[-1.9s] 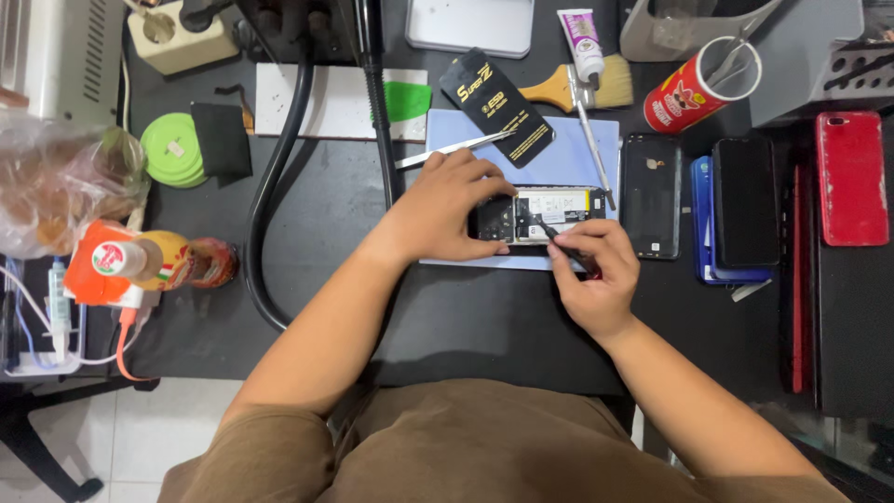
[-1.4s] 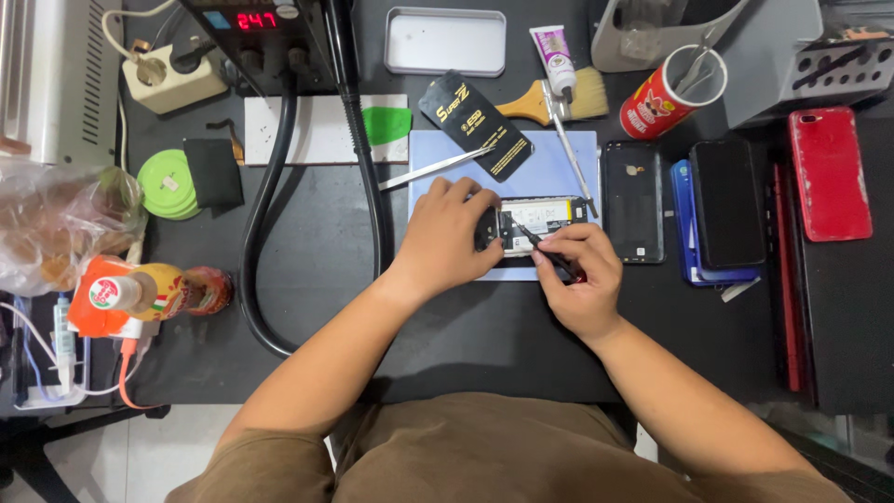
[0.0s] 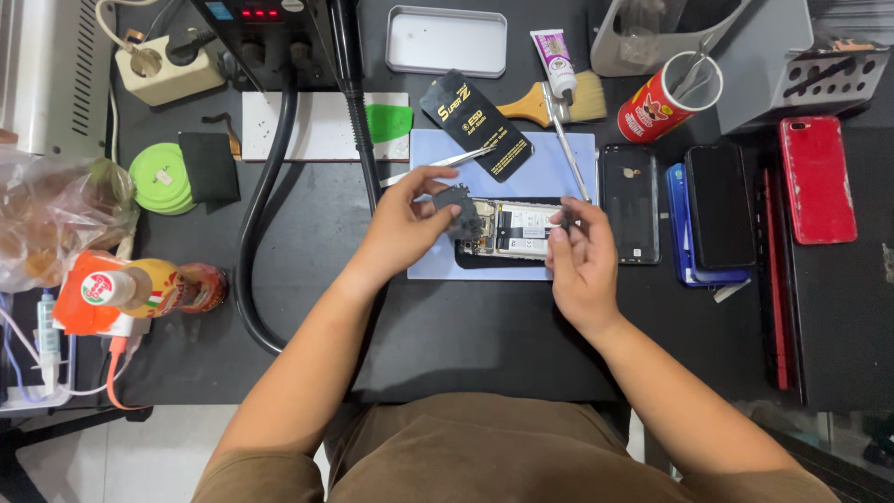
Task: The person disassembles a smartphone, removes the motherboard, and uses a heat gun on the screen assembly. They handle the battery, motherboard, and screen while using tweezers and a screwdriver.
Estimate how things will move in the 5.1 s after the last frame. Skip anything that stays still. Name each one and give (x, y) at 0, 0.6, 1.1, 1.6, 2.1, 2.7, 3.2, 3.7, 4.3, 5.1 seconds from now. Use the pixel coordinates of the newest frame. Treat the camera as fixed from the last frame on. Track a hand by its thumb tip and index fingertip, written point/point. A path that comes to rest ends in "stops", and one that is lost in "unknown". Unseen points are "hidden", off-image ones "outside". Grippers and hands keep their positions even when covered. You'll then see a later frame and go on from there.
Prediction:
black plastic motherboard cover: (457, 211) (465, 198) (419, 181) (421, 185) (418, 183) (416, 180) (413, 178) (417, 177) (415, 180) (465, 190)
black screwdriver with red cap: (567, 221) (542, 220) (517, 221) (519, 216) (523, 221) (453, 251) (453, 257) (501, 193) (512, 191) (516, 185)
slim silver craft knife: (567, 151) (567, 151) (567, 151) (567, 151) (567, 151) (567, 151) (567, 151) (567, 151) (552, 130) (531, 143)
small black speaker module: hidden hidden hidden hidden hidden (571, 226) (570, 226) (569, 237) (568, 250) hidden
left hand: (455, 213)/(457, 177) (461, 201)/(461, 172) (420, 177)/(420, 146) (423, 181)/(426, 152) (420, 178)/(425, 156) (417, 176)/(420, 156) (415, 174)/(416, 150) (417, 174)/(418, 152) (416, 176)/(417, 152) (444, 195)/(434, 176)
right hand: (552, 236)/(563, 204) (510, 227)/(511, 216) (512, 266)/(515, 217) (517, 260)/(518, 210) (517, 262)/(520, 218) (469, 254)/(465, 246) (464, 251)/(470, 242) (503, 197)/(509, 191) (531, 197)/(517, 184) (521, 198)/(516, 176)

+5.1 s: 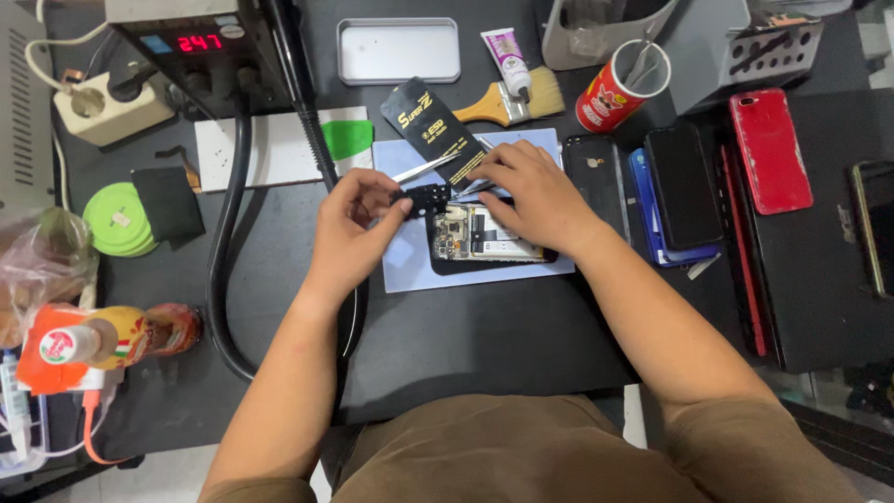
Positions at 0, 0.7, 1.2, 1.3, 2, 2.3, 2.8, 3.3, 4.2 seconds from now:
opened smartphone with white battery: (490, 233) (490, 233) (498, 230) (499, 230) (498, 231) (498, 235) (498, 239) (451, 172) (373, 157)
black plastic motherboard cover: (426, 200) (456, 234) (583, 148) (587, 147) stops
black screwdriver with red cap: (475, 190) (500, 174) stops
long silver tweezers: (415, 172) (415, 172) (415, 172) (415, 172) (415, 172) (415, 172) (415, 172) (415, 172) (468, 115)
slim silver craft knife: (486, 145) (509, 157) stops
small black speaker module: hidden hidden (552, 229) (554, 230) (551, 233) (550, 234) (552, 240) (499, 230) (407, 218)
left hand: (407, 206)/(395, 189) (442, 224)/(432, 212) (457, 227)/(448, 206) (457, 227)/(448, 208) (471, 271)/(468, 216) (469, 267)/(462, 217) (463, 274)/(464, 216) (444, 216)/(424, 170) (385, 189)/(357, 134)
right hand: (484, 200)/(476, 179) (474, 259)/(465, 226) (601, 172)/(597, 147) (605, 168)/(600, 147) (535, 251)/(534, 216) (549, 260)/(548, 216) (545, 276)/(531, 206) (468, 241)/(493, 182) (499, 128)/(495, 119)

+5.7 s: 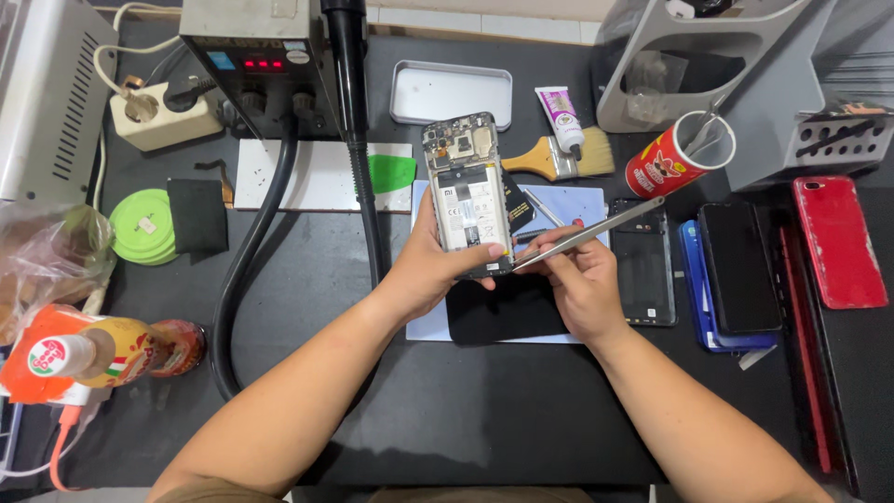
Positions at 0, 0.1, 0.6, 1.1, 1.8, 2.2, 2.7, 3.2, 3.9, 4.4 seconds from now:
opened smartphone with white battery: (468, 197) (470, 196) (464, 192) (465, 189) (430, 178) (444, 183) (453, 185) (459, 186) (463, 184) (475, 181)
black screwdriver with red cap: (536, 235) (536, 235) (536, 235) (536, 235) (536, 235) (536, 235) (542, 232) (582, 225) (536, 260) (526, 264)
long silver tweezers: (587, 233) (585, 233) (591, 231) (610, 237) (549, 272) (494, 294) (506, 294) stops
small black speaker module: (487, 270) (489, 268) (482, 260) (485, 260) (462, 243) (471, 249) (473, 254) (474, 256) (482, 250) (489, 244)
left hand: (498, 248)/(471, 183) (497, 251)/(470, 182) (457, 207)/(456, 171) (448, 201)/(460, 168) (420, 191)/(424, 163) (448, 201)/(440, 166) (461, 208)/(451, 169) (462, 207)/(461, 176) (467, 214)/(458, 171) (476, 218)/(472, 178)
right hand: (550, 250)/(542, 243) (552, 247)/(544, 240) (551, 241)/(546, 234) (568, 250)/(567, 228) (568, 271)/(554, 255) (514, 298)/(511, 280) (540, 243)/(544, 229) (581, 233)/(580, 222) (538, 263)/(561, 264) (515, 271)/(536, 272)

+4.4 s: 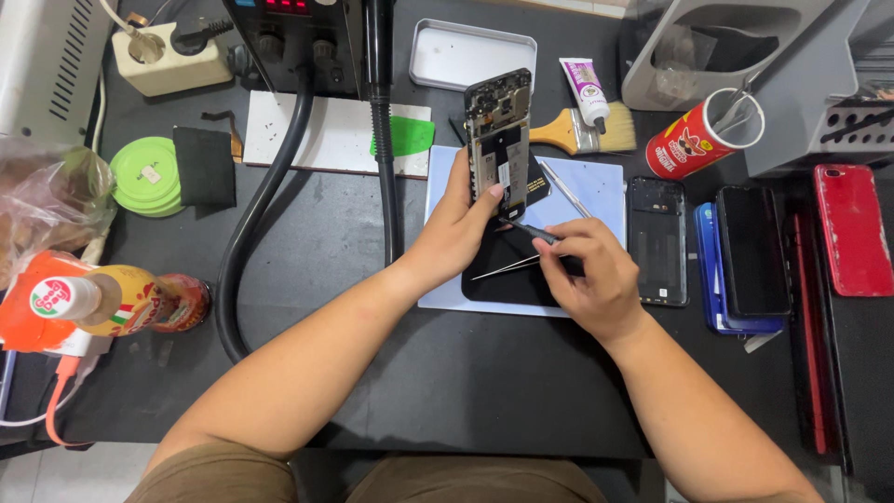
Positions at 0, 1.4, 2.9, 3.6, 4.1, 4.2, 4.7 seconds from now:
opened smartphone with white battery: (499, 147) (493, 145) (484, 152) (473, 149) (481, 157) (485, 158) (492, 165)
black screwdriver with red cap: (545, 236) (545, 231) (546, 235) (581, 208) (561, 214) (550, 210) hidden
small black speaker module: (508, 214) (507, 212) (502, 221) (491, 220) (494, 226) (496, 227) (501, 232)
left hand: (497, 185)/(495, 144) (494, 187)/(485, 142) (480, 178)/(482, 135) (467, 157)/(473, 128) (475, 162)/(484, 141) (480, 165)/(488, 144) (491, 173)/(491, 146)
right hand: (537, 242)/(560, 242) (533, 240)/(567, 229) (542, 240)/(543, 225) (570, 209)/(569, 193) (547, 222)/(552, 197) (534, 238)/(541, 200) (520, 247)/(524, 222)

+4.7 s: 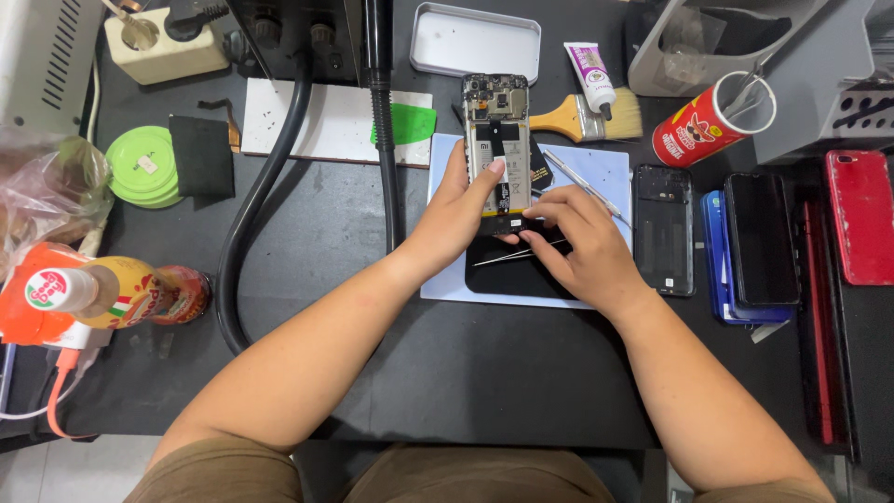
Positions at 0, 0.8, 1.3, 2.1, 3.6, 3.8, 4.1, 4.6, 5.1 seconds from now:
small black speaker module: (506, 224) (505, 222) (522, 211) (545, 189) (541, 198) (543, 200) (656, 180) (695, 276) (680, 284)
left hand: (497, 162)/(496, 135) (495, 160)/(493, 137) (494, 159)/(495, 138) (494, 159)/(500, 139) (507, 165)/(506, 144) (511, 171)/(511, 148) (496, 164)/(500, 147) (499, 162)/(506, 141) (495, 156)/(503, 137)
right hand: (525, 238)/(530, 213) (531, 233)/(532, 211) (544, 220)/(546, 200) (571, 199)/(577, 185) (562, 217)/(574, 213) (564, 215)/(579, 210) (692, 180)/(707, 177) (694, 276)/(702, 268) (702, 289)/(701, 271)

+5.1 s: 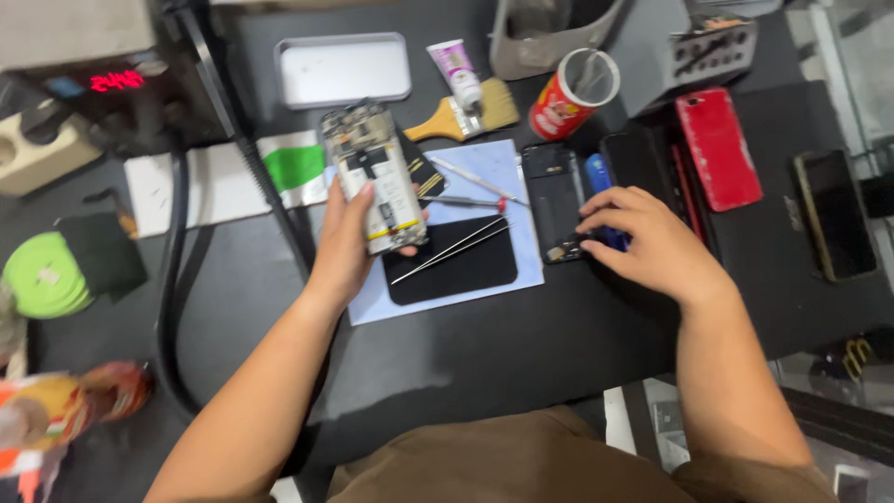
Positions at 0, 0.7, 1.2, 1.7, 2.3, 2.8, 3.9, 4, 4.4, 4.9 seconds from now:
opened smartphone with white battery: (373, 176) (376, 175) (373, 176) (377, 179) (380, 175) (357, 173) (364, 174) (363, 175) (387, 186) (398, 203)
tiny black phone component: hidden hidden hidden hidden (401, 242) (485, 187) (551, 245) (551, 245) (551, 245) hidden
left hand: (368, 184)/(375, 160) (370, 181)/(380, 162) (367, 181)/(377, 162) (371, 186)/(381, 160) (379, 189)/(381, 160) (353, 186)/(355, 157) (358, 184)/(362, 154) (357, 182)/(362, 155) (368, 194)/(378, 165) (388, 212)/(396, 176)
right hand: (589, 249)/(585, 233) (569, 250)/(569, 238) (579, 265)/(584, 251) (545, 250)/(544, 211) (425, 253)/(418, 236) (504, 194)/(502, 184) (593, 207)/(592, 182) (590, 189)/(596, 165) (419, 239)/(423, 210) (411, 176)/(416, 140)

